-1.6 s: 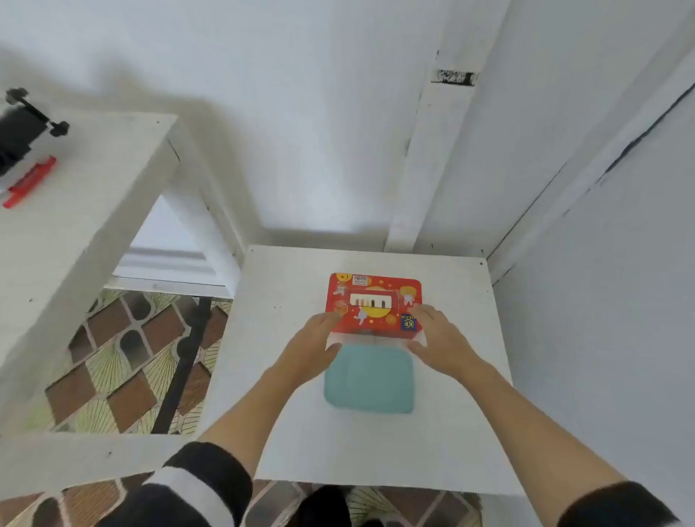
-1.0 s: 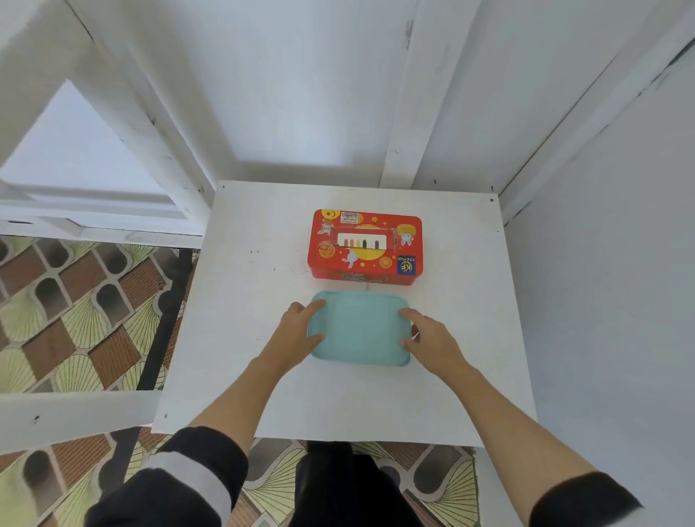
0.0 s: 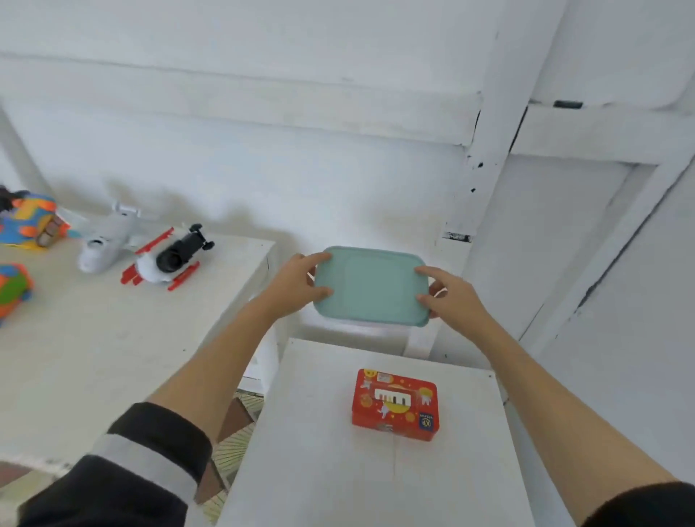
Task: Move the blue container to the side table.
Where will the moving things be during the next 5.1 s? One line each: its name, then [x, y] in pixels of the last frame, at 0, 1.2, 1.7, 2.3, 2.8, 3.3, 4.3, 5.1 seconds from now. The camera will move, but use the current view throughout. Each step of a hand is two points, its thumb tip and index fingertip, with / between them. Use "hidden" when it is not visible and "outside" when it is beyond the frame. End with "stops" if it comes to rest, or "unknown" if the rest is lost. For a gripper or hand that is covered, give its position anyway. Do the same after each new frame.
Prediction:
teal plastic lid: [372, 286] [96, 324] [97, 321] [78, 319] [72, 314] [21, 226] [86, 383] [114, 375]
clear plastic container: hidden [56, 357] [39, 353] [39, 353] [61, 349] [123, 322] [151, 306] [151, 306]
left hand: [327, 289]/[328, 254] [57, 318]/[81, 292] [120, 364]/[126, 342] [108, 320]/[123, 327] [100, 308]/[113, 283] outside outside/[12, 339] [33, 346]/[52, 310]
right hand: [422, 294]/[416, 269] [130, 332]/[142, 313] [145, 327]/[154, 311] [134, 332]/[148, 312] [104, 345]/[109, 332] [115, 327]/[119, 317] [89, 378]/[121, 348] [123, 364]/[139, 315]

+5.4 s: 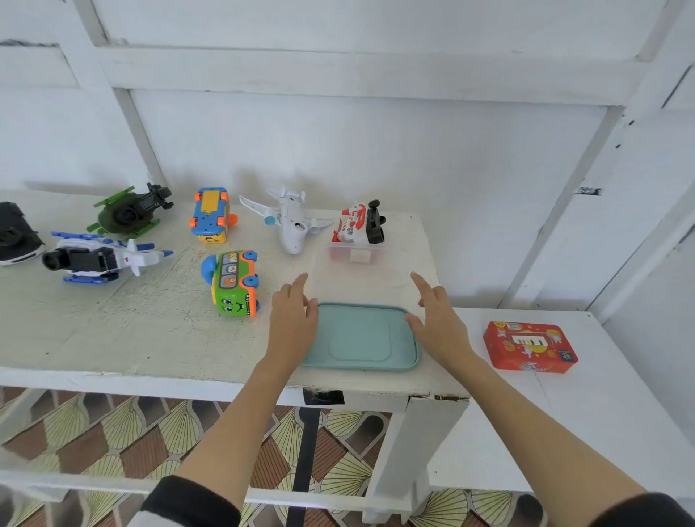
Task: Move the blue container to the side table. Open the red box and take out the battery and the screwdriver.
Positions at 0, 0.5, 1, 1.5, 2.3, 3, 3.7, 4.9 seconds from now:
red tin lid: [531, 343] [531, 343] [531, 343] [532, 339] [523, 346] [526, 342] [587, 334] [548, 403]
left hand: [310, 296]/[304, 271] [509, 289]/[518, 271] [542, 326]/[536, 313] [514, 354]/[494, 335] [516, 361]/[484, 340] [514, 363]/[484, 341] [527, 309]/[539, 312] [505, 381]/[495, 375]
right hand: [407, 309]/[415, 270] [544, 304]/[553, 274] [607, 330]/[605, 310] [545, 344]/[538, 318] [530, 367]/[509, 326] [531, 358]/[508, 321] [609, 298]/[579, 323] [583, 386]/[583, 382]

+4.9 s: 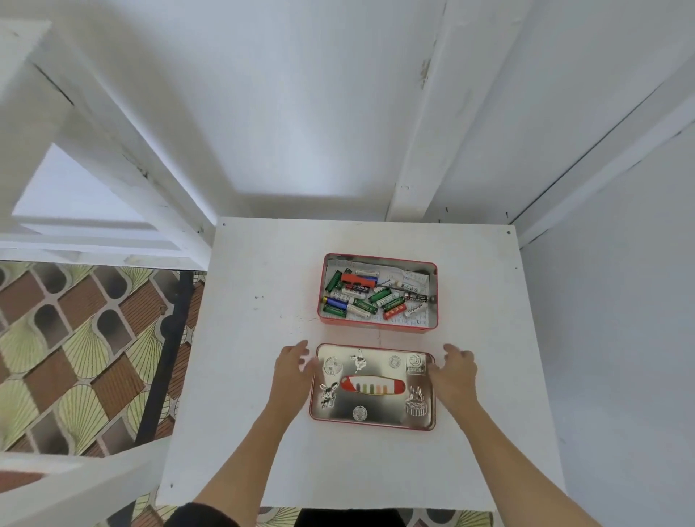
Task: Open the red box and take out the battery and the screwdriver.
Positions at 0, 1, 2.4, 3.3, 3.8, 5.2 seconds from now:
bunch of mostly green batteries: [358, 305] [364, 306] [368, 300] [376, 294] [358, 277] [354, 294]
bunch of white, blue and red batteries: [395, 305] [389, 300] [401, 283] [411, 301] [412, 291] [407, 295]
left hand: [312, 358]/[308, 343] [358, 309]/[365, 309] [366, 301]/[368, 294] [383, 296]/[383, 286] [369, 276]/[372, 281] [354, 288]/[350, 286]
right hand: [433, 363]/[442, 351] [390, 302]/[391, 298] [400, 281]/[389, 268] [402, 290]/[389, 285] [399, 284]/[401, 281] [386, 283]/[391, 280]

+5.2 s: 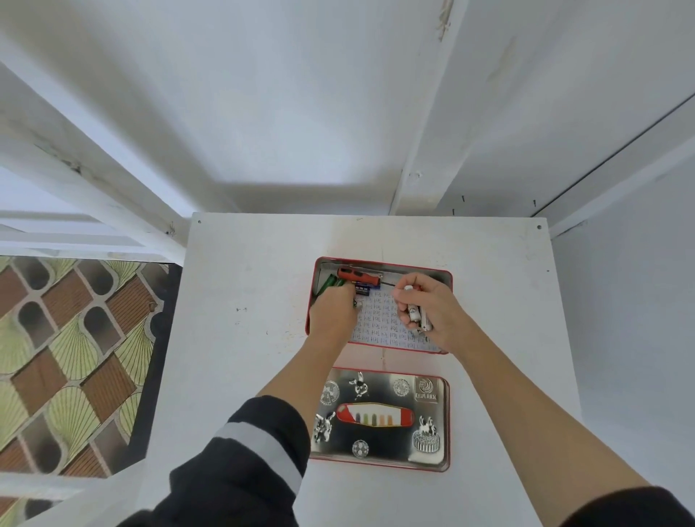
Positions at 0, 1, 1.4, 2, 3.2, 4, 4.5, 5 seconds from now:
bunch of mostly green batteries: [353, 303] [309, 300] [377, 296] hidden [307, 294] [414, 311] [352, 290] [300, 292]
bunch of white, blue and red batteries: [417, 312] [375, 311] [437, 285] [440, 281] [360, 307] [446, 270] [423, 286] [360, 291]
left hand: [354, 297]/[349, 294] [315, 271]/[322, 270] [394, 300]/[396, 296] [405, 304]/[395, 297] [331, 292]/[328, 285] [423, 315]/[423, 301] [366, 299]/[367, 287] [325, 285]/[322, 293]
right hand: [392, 296]/[398, 294] [371, 313]/[374, 304] [416, 258]/[413, 257] [416, 273]/[418, 265] [361, 308]/[362, 294] [427, 264]/[418, 253] [405, 280]/[397, 275] [369, 310]/[361, 296]

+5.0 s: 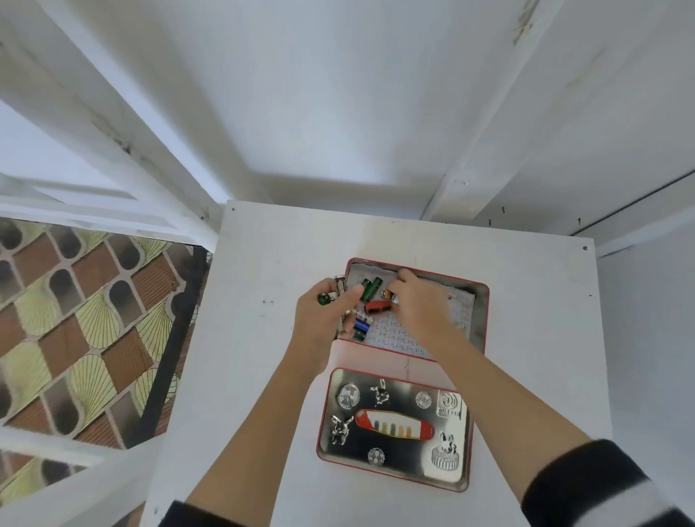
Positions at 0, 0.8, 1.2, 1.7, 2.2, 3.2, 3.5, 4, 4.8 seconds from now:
bunch of mostly green batteries: [333, 292] [347, 293] [376, 283] [383, 280] [395, 285] hidden hidden hidden hidden
bunch of white, blue and red batteries: [390, 296] [411, 292] [446, 306] [450, 299] [459, 301] hidden hidden hidden hidden
left hand: [359, 287]/[357, 295] [363, 290]/[364, 292] [386, 280]/[385, 283] [379, 282]/[378, 284] [407, 269]/[413, 276] unknown
right hand: [397, 316]/[391, 301] [399, 296]/[399, 298] [431, 290]/[423, 293] [435, 284]/[425, 288] [449, 277]/[436, 280] unknown

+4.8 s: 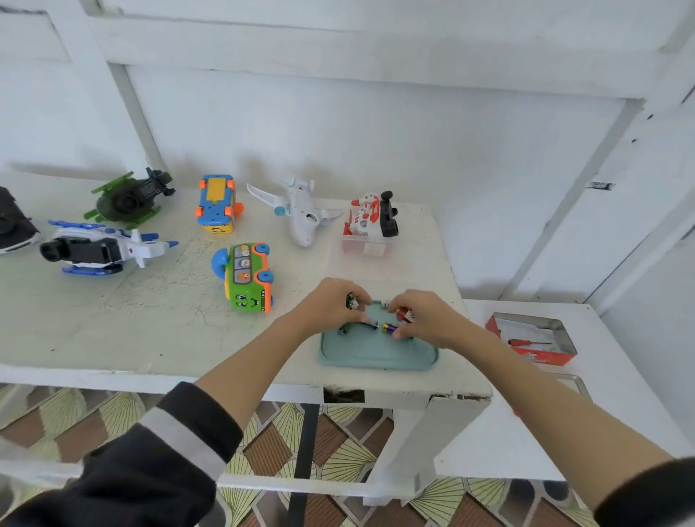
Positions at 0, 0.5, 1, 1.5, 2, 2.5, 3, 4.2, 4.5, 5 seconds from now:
bunch of mostly green batteries: [352, 308] [356, 316] [360, 311] [361, 318] [364, 314] [362, 328] [362, 328] hidden hidden hidden
left hand: [366, 316]/[368, 302] [373, 319]/[368, 302] [355, 305]/[366, 291] [363, 309]/[372, 286] [375, 324]/[366, 282] [377, 296]/[378, 272] [540, 293]/[547, 273] [520, 328]/[518, 323] [509, 334]/[508, 329] [500, 339]/[503, 333]
right hand: [391, 332]/[387, 308] [372, 339]/[382, 307] [395, 310]/[384, 304] [390, 322]/[378, 303] [369, 332]/[391, 295] [395, 300]/[411, 278] [575, 304]/[586, 284] [565, 333]/[563, 325] [551, 341]/[546, 336] [537, 343]/[538, 342]

